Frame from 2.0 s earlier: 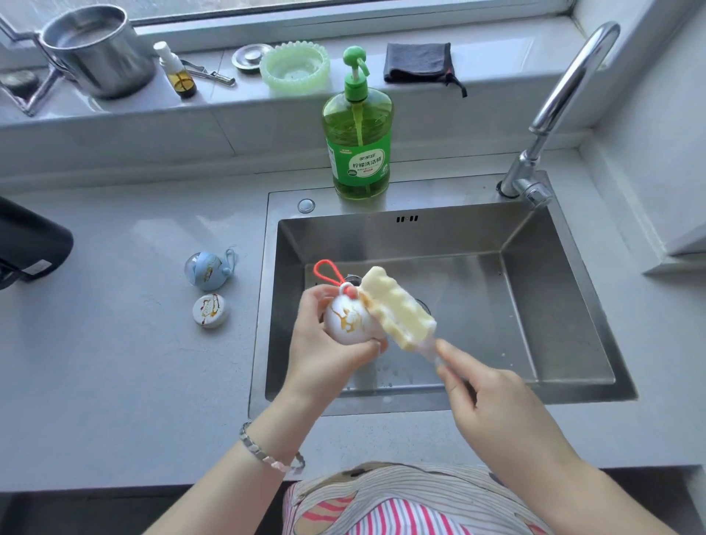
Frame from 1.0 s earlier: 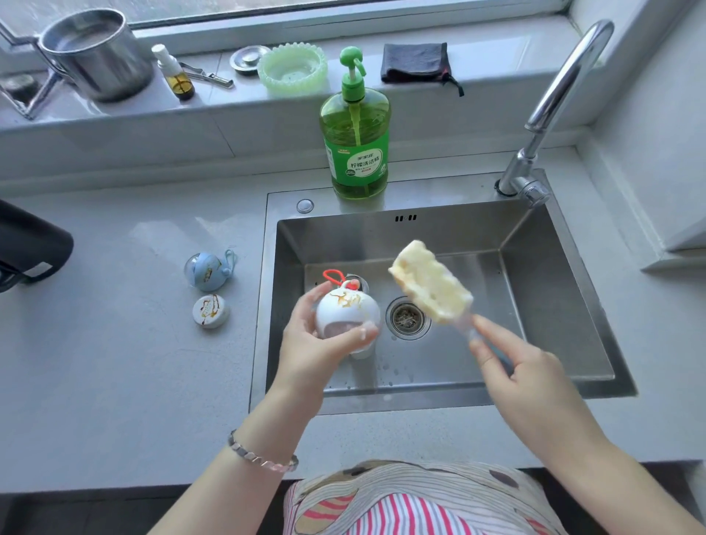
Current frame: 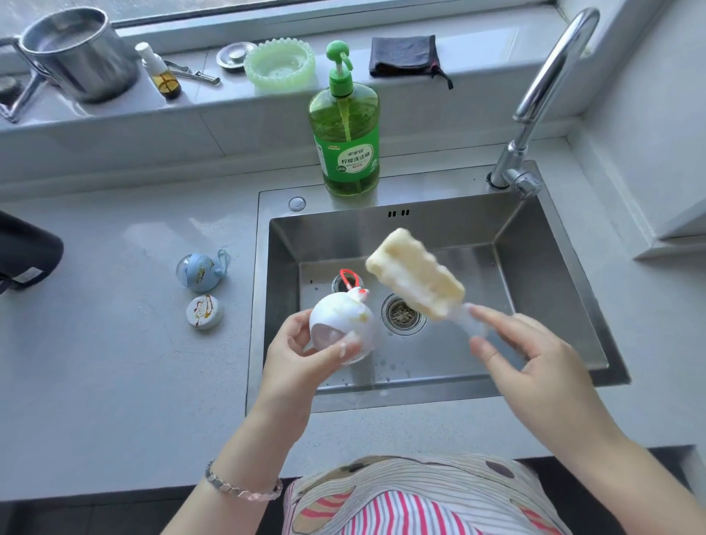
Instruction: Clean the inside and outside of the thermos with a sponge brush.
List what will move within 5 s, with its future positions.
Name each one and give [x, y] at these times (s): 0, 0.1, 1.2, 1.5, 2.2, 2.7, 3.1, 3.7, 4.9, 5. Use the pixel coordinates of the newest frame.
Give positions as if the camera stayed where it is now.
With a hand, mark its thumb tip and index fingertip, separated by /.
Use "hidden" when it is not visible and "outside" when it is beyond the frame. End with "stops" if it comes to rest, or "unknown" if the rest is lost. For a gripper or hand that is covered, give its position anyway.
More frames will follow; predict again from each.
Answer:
yellow sponge brush with handle: [425, 281] [400, 299] [393, 302] [391, 300] [393, 324] [415, 312] [387, 302] [399, 303] [395, 310] [385, 317]
white domed lid with red loop: [341, 325] [343, 326] [354, 326] [356, 330] [351, 335] [348, 322] [344, 320] [347, 318] [342, 321] [336, 318]
left hand: [358, 354]/[338, 313] [357, 345]/[338, 313] [381, 334]/[359, 308] [377, 337]/[357, 308] [386, 368]/[366, 308] [377, 348]/[341, 297] [372, 347]/[341, 295] [375, 346]/[345, 294] [361, 316]/[341, 299] [359, 320]/[333, 290]
right hand: [469, 338]/[453, 311] [451, 358]/[434, 331] [452, 360]/[427, 317] [453, 356]/[433, 304] [450, 373]/[431, 354] [455, 358]/[443, 338] [432, 341]/[415, 325] [438, 349]/[422, 334] [428, 358]/[415, 344] [423, 361]/[407, 342]

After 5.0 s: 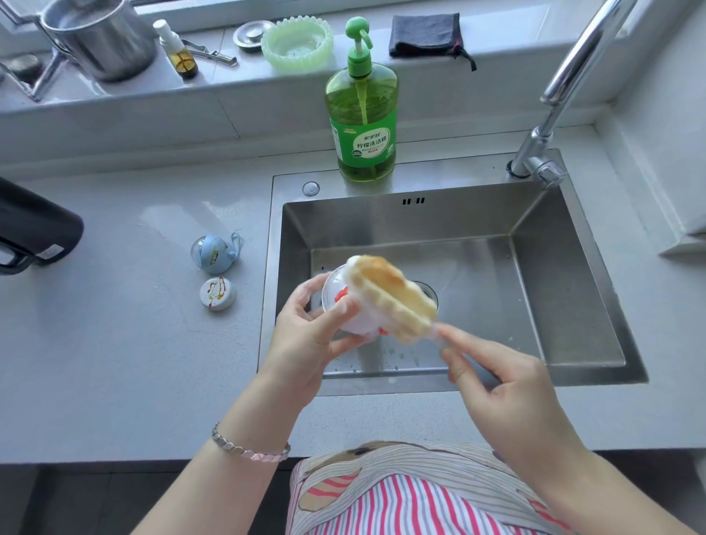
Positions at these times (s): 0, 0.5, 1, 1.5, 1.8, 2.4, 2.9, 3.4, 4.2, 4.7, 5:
yellow sponge brush with handle: [397, 302] [416, 300] [439, 296] [473, 287] [432, 295] [419, 301] [415, 312] [387, 327] [393, 310] [406, 318] [409, 322]
white domed lid with red loop: [347, 302] [352, 311] [357, 316] [342, 332] [346, 327] [350, 325] [354, 318] [339, 310] [372, 337] [347, 325] [353, 327]
left hand: [370, 305]/[345, 275] [362, 344]/[357, 286] [371, 353]/[358, 290] [368, 337]/[347, 307] [375, 367]/[345, 275] [383, 361]/[353, 285] [393, 357]/[355, 289] [382, 354]/[349, 286] [403, 375]/[376, 311] [381, 361]/[358, 284] [388, 365]/[369, 285]
right hand: [434, 347]/[419, 328] [456, 350]/[448, 326] [471, 340]/[458, 316] [503, 329]/[497, 305] [469, 340]/[457, 321] [460, 351]/[443, 324] [446, 353]/[446, 346] [428, 374]/[416, 357] [432, 354]/[418, 353] [460, 363]/[433, 335] [466, 369]/[439, 340]

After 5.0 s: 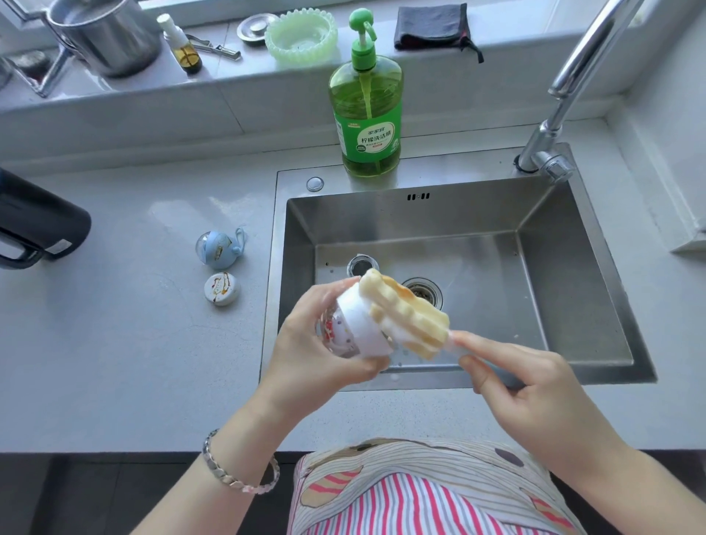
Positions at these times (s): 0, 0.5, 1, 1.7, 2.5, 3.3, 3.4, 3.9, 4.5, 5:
yellow sponge brush with handle: [410, 319] [413, 304] [405, 332] [446, 281] [375, 275] [421, 284] [430, 285] [394, 308] [410, 293] [410, 294]
white domed lid with red loop: [354, 323] [351, 323] [332, 312] [370, 312] [373, 323] stops
flat round white lid: [222, 288] [222, 288] [222, 288] [222, 288] [217, 281] [321, 286] [335, 286] [388, 282] [388, 275] [370, 271]
left hand: [389, 362]/[371, 281] [383, 369]/[366, 279] [372, 350]/[340, 280] [373, 317]/[364, 286] [243, 291]/[201, 283] [351, 303]/[334, 275] [365, 307]/[348, 272] [383, 295]/[389, 286] [391, 282]/[377, 270] [376, 283]/[362, 264]
right hand: [467, 367]/[440, 337] [461, 345]/[440, 324] [451, 366]/[430, 348] [475, 306]/[464, 296] [404, 296]/[393, 285] [453, 315]/[442, 299] [463, 319]/[451, 301] [438, 358]/[415, 326] [446, 341]/[434, 314] [441, 349]/[434, 339]

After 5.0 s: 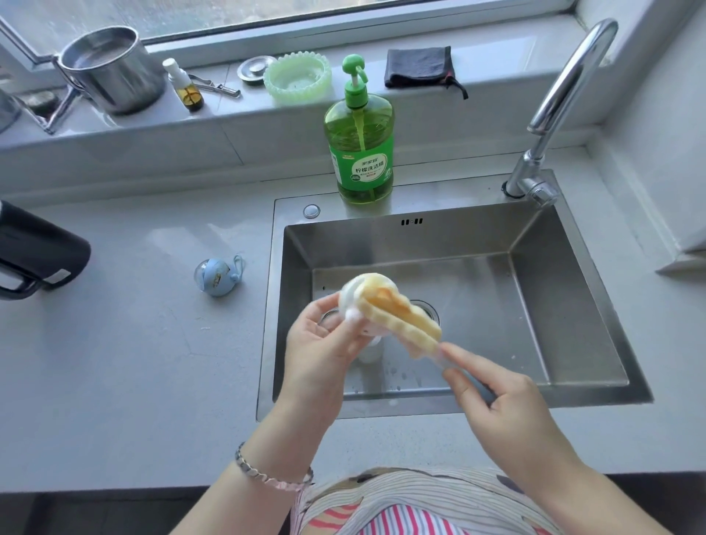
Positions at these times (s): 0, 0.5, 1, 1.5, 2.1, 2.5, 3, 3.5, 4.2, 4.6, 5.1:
yellow sponge brush with handle: [405, 322] [414, 308] [393, 318] [395, 309] [389, 317] [414, 298] [423, 302] [419, 304] [411, 301] [459, 307] [446, 312]
flat round white lid: [365, 301] [366, 316] [361, 314] [351, 304] [359, 313] [368, 307] [361, 288] [356, 290] [361, 300] [343, 294] [348, 330]
left hand: [372, 312]/[358, 292] [377, 339]/[348, 321] [382, 337]/[358, 318] [378, 319]/[348, 269] [374, 327]/[357, 312] [378, 325]/[348, 315] [356, 291]/[354, 271] [347, 289]/[346, 277] [355, 303]/[361, 290] [335, 292]/[330, 278] [367, 352]/[350, 315]
right hand: [436, 375]/[428, 367] [446, 364]/[432, 338] [430, 366]/[421, 357] [431, 369]/[423, 353] [431, 366]/[415, 338] [448, 350]/[434, 321] [459, 363]/[447, 320] [455, 362]/[436, 323] [436, 354]/[428, 323] [483, 351]/[475, 325] [479, 358]/[468, 332]

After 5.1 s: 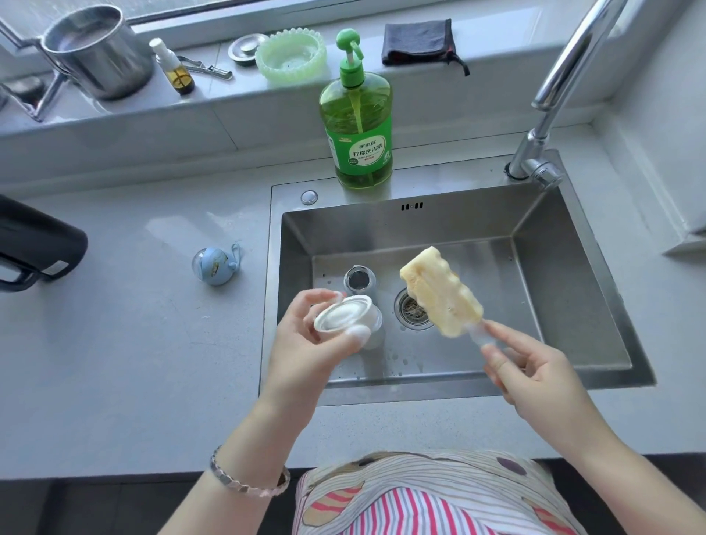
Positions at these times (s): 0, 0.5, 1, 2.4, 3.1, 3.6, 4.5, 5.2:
yellow sponge brush with handle: [447, 298] [422, 316] [405, 355] [401, 324] [387, 344] [424, 280] [400, 263] [398, 277]
flat round white lid: [344, 319] [377, 336] [363, 326] [371, 339] [354, 340] [332, 276] [357, 274] [357, 274]
blue domed lid with loop: [214, 265] [214, 265] [214, 265] [214, 265] [214, 265] [214, 265] [214, 265] [230, 265]
left hand: [365, 341]/[348, 302] [406, 374]/[359, 277] [391, 369]/[362, 286] [387, 382]/[370, 291] [380, 372]/[357, 292] [345, 286]/[329, 258] [285, 262]/[270, 242] [246, 269]/[220, 255]
right hand: [480, 344]/[469, 318] [462, 363]/[443, 349] [445, 406]/[440, 383] [445, 362]/[430, 360] [427, 372]/[413, 364] [446, 305]/[436, 295] [421, 287]/[414, 274] [421, 304]/[413, 289]

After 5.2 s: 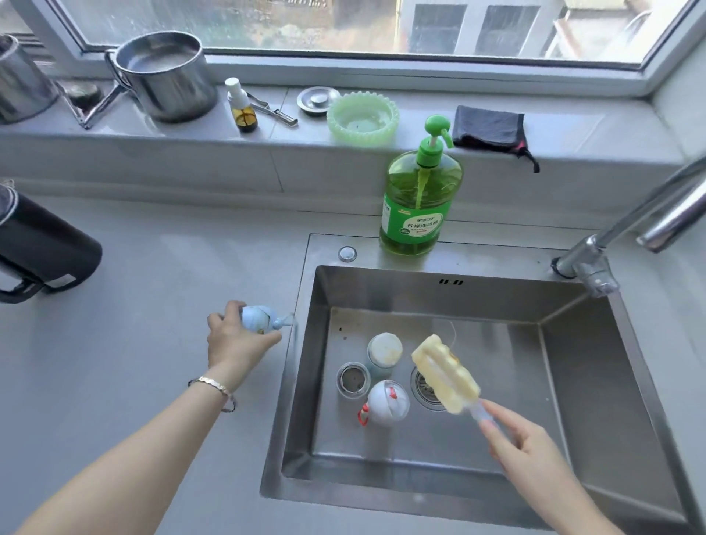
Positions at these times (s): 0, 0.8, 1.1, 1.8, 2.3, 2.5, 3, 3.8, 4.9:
yellow sponge brush with handle: [450, 379] [500, 488] [520, 485] [514, 467] [518, 430] [503, 439] [525, 426] [536, 438] [491, 458]
blue domed lid with loop: [258, 320] [426, 435] [444, 456] [471, 521] [472, 520] [465, 517] [446, 477] [434, 480] [416, 438]
left hand: [275, 329]/[249, 307] [466, 489]/[439, 406] [482, 532]/[439, 429] outside/[463, 486] outside/[462, 486] outside/[454, 486] outside/[431, 440] outside/[420, 441] [450, 481]/[403, 401]
right hand: [476, 419]/[465, 397] outside outside [554, 533]/[556, 524] [559, 482]/[541, 444] [554, 500]/[537, 469] [563, 480]/[543, 441] [574, 497]/[576, 483] [534, 520]/[509, 489]

